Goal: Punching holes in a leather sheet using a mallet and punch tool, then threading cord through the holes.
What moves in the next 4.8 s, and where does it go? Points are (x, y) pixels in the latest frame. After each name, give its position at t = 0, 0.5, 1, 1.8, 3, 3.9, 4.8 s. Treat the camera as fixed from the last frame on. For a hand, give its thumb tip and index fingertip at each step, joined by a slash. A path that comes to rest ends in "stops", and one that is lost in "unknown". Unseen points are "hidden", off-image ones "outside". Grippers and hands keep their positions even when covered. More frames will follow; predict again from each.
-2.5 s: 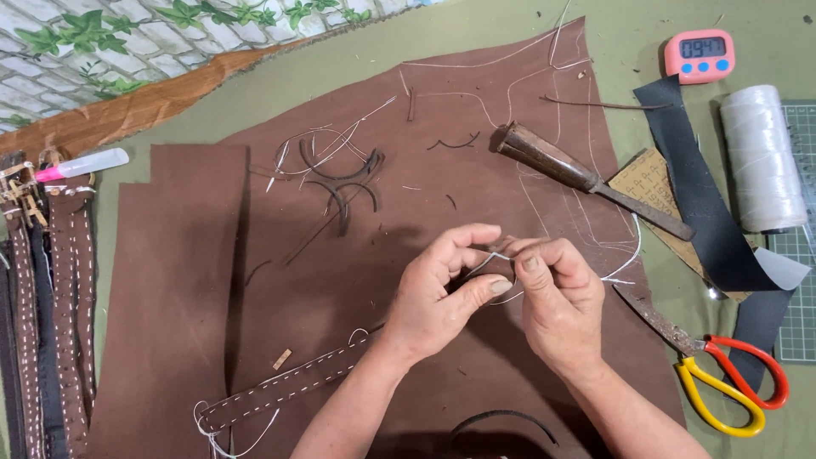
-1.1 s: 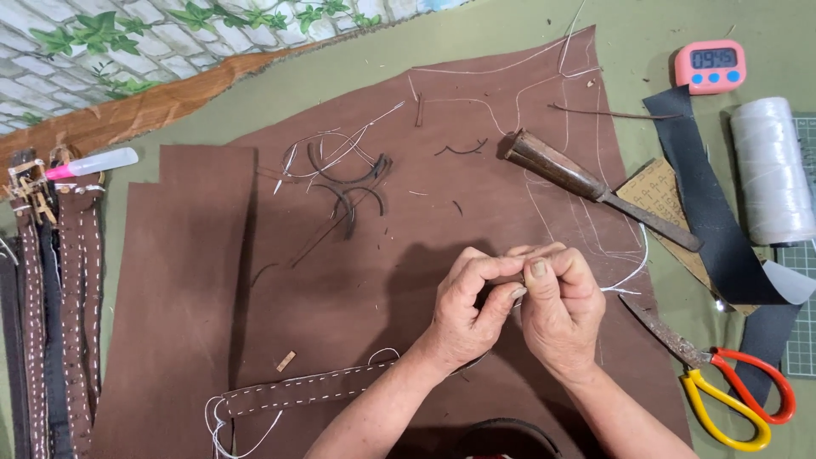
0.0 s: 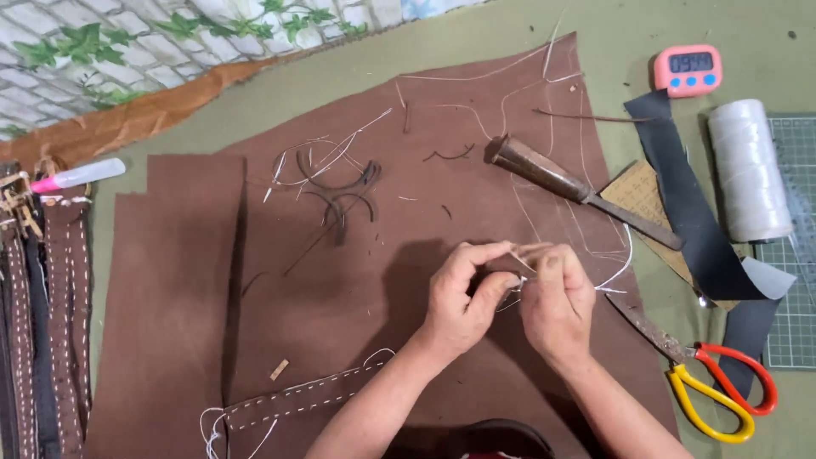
brown leather strap with white stitching: (351, 382) (366, 378) (373, 361) (375, 357) (384, 365) (379, 355) (380, 352)
wooden-handled awl: (527, 274) (524, 280) (520, 287) (515, 289) (522, 283) (516, 262) (516, 266)
left hand: (516, 275)/(509, 243) (507, 268)/(496, 262) (507, 269)/(500, 268) (499, 269)/(500, 269) (506, 260)/(509, 278) (493, 251)/(498, 266) (492, 253)/(497, 267)
right hand: (546, 254)/(520, 269) (536, 260)/(523, 288) (533, 258)/(519, 278) (531, 265)/(517, 286) (532, 243)/(528, 278) (538, 235)/(490, 241) (535, 254)/(512, 259)

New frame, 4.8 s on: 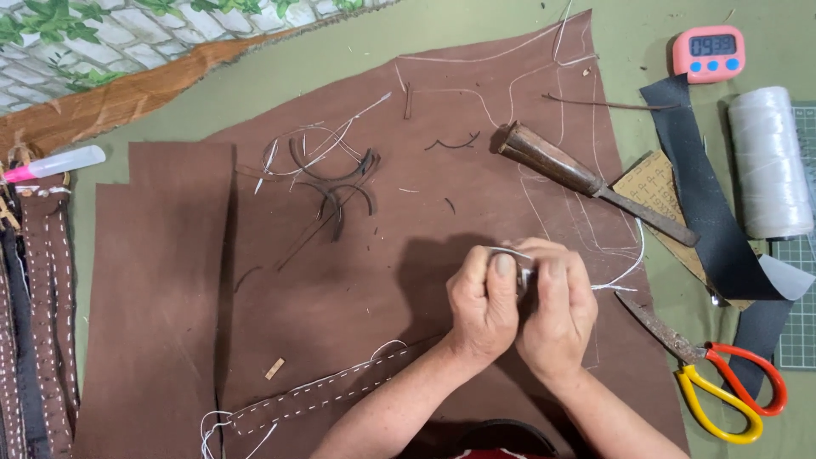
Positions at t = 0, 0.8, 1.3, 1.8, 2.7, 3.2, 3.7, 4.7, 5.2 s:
brown leather strap with white stitching: (380, 367) (367, 380) (379, 373) (379, 371) (425, 402) (418, 411) stops
wooden-handled awl: (527, 275) (526, 268) (530, 273) (525, 270) (512, 262) (503, 280) (502, 276) (491, 287) (485, 286)
left hand: (502, 261)/(505, 274) (510, 244)/(509, 276) (515, 249)/(496, 283) (510, 249)/(501, 279) (497, 265)/(502, 258) (470, 259)/(479, 249) (466, 257)/(471, 246) (453, 254)/(458, 242) (450, 255)/(455, 245)
right hand: (549, 263)/(522, 267) (517, 283)/(534, 310) (525, 289)/(553, 315) (521, 288)/(542, 313) (501, 280)/(510, 256) (504, 297)/(492, 276) (503, 297)/(500, 270) (488, 305)/(486, 276) (481, 303)/(480, 275)

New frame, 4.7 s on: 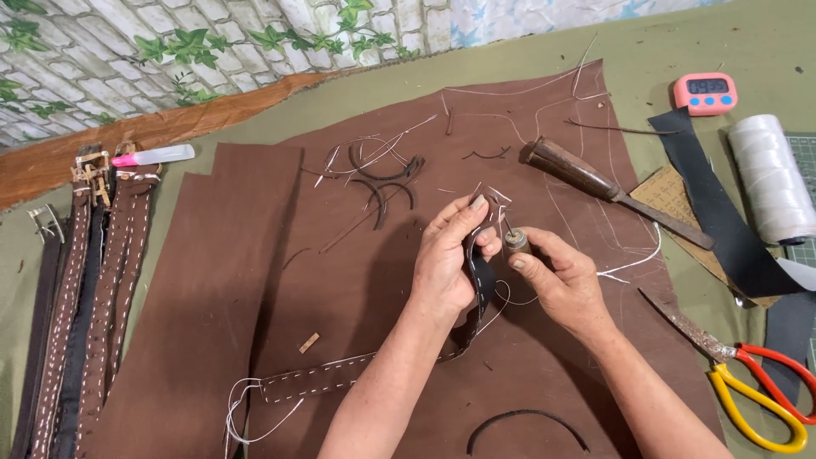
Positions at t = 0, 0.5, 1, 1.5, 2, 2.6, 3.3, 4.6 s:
white stitching thread: (631, 264) (631, 264) (521, 236) (522, 253) (516, 240) (524, 231) (556, 230) (550, 233)
left hand: (484, 202)/(488, 195) (482, 201)/(486, 196) (506, 210)/(490, 179) (504, 211)/(496, 186) (508, 212)/(497, 184) (513, 215)/(505, 187) (536, 234)/(527, 201) (532, 237)/(536, 233)
right hand: (512, 255)/(511, 231) (506, 255)/(505, 231) (518, 245)/(526, 228) (552, 225)/(549, 226) (509, 242)/(515, 237) (521, 239)/(523, 236) (574, 217)/(575, 209) (563, 237)/(563, 233)

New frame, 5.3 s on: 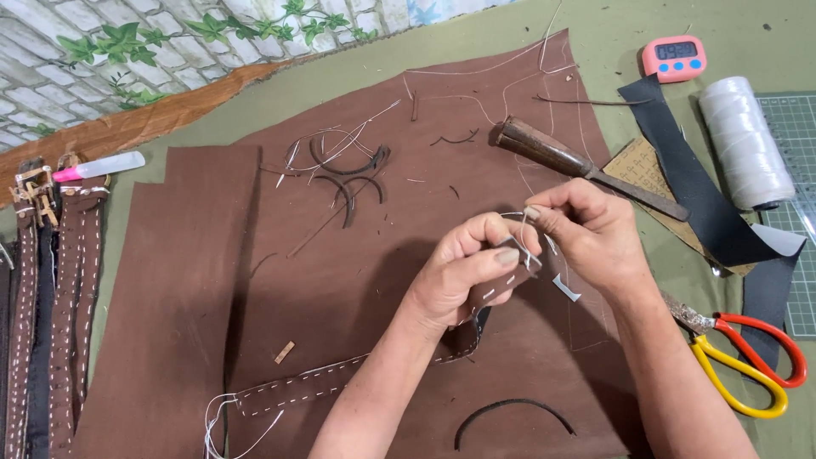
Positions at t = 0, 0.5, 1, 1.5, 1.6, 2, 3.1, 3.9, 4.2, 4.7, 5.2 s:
brown leather strap with white stitching: (449, 344) (452, 353) (425, 353) (426, 354) (427, 353) (427, 353) (420, 354) (416, 353) (415, 354) (416, 353) (422, 355)
wooden-handled awl: hidden (521, 257) (503, 246) (486, 236) (489, 241) (490, 247) (492, 247) (495, 249) (496, 251) (496, 249) (486, 248)
white stitching thread: (525, 223) (519, 227) (507, 217) stops
left hand: (515, 253)/(506, 257) (502, 226)/(494, 227) (455, 198)/(446, 204) (468, 202)/(458, 205) (463, 201)/(454, 198) (466, 205)/(471, 181) (461, 204)/(470, 190) (471, 212)/(475, 195) (470, 210)/(473, 193) (470, 204)/(473, 192) (450, 189)/(461, 188)
right hand: (526, 209)/(528, 202) (504, 221)/(507, 231) (566, 197)/(571, 184) (477, 245)/(482, 227) (480, 243)/(482, 229) (488, 251)/(467, 250) (476, 249)/(481, 235) (480, 252)/(481, 239) (481, 252)/(481, 242) (483, 247)/(481, 240) (481, 247)/(468, 248)

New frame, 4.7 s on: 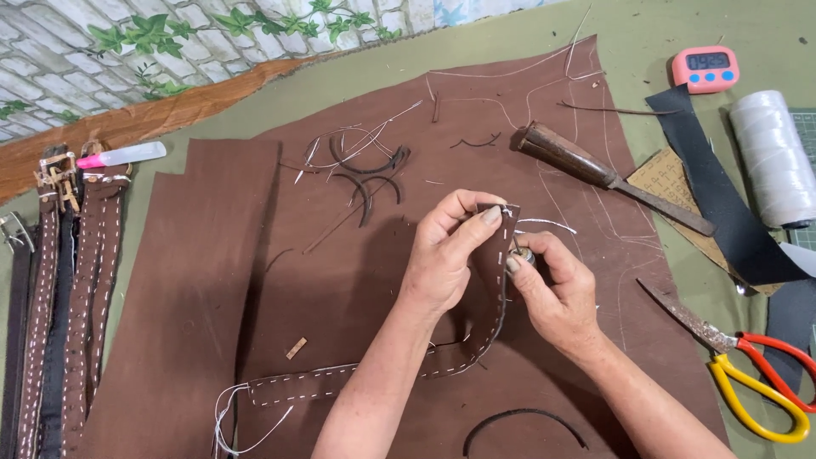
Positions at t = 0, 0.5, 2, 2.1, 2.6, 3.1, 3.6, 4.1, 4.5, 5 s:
wooden-handled awl: (523, 258) (512, 256) (506, 239) (510, 237) (515, 237) (519, 233) (516, 236) (512, 240) (514, 237) (511, 245)
left hand: (500, 210)/(502, 199) (478, 194)/(488, 193) (456, 187)/(465, 186) (459, 189)/(469, 188) (458, 189)/(466, 187) (464, 190)/(473, 189) (460, 190)/(467, 191) (468, 191)/(455, 198) (494, 209)/(475, 200) (471, 208)/(476, 200)
right hand: (509, 255)/(507, 247) (507, 254)/(493, 254) (516, 238)/(500, 244) (511, 251)/(513, 236) (513, 257)/(516, 232) (508, 249)/(521, 225) (511, 252)/(517, 236) (506, 248)/(508, 236) (506, 246)/(514, 229) (503, 252)/(506, 242)

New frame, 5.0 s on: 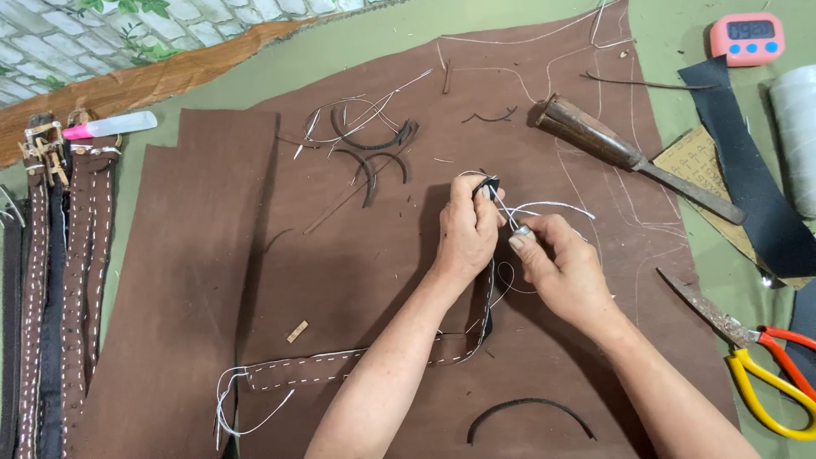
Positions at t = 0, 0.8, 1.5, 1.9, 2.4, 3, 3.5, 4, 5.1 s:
wooden-handled awl: (523, 233) (523, 239) (527, 236) (519, 238) (519, 239) (540, 234) (520, 182) (552, 166) (561, 163)
white stitching thread: (535, 204) (535, 204) (535, 204) (535, 204) (535, 204) (535, 204) (494, 183) (508, 174) (517, 161)
left hand: (482, 193)/(487, 184) (470, 180)/(486, 184) (474, 182)/(490, 182) (472, 184)/(486, 182) (476, 184)/(487, 184) (475, 184)/(486, 184) (477, 185)/(484, 183) (484, 189)/(492, 190) (483, 187)/(494, 194)
right hand: (514, 241)/(518, 230) (526, 228)/(512, 236) (534, 232)/(520, 233) (521, 236)/(509, 242) (523, 235)/(511, 240) (515, 238)/(518, 233) (495, 191)/(507, 175) (523, 175)/(534, 168) (509, 168)/(535, 156)

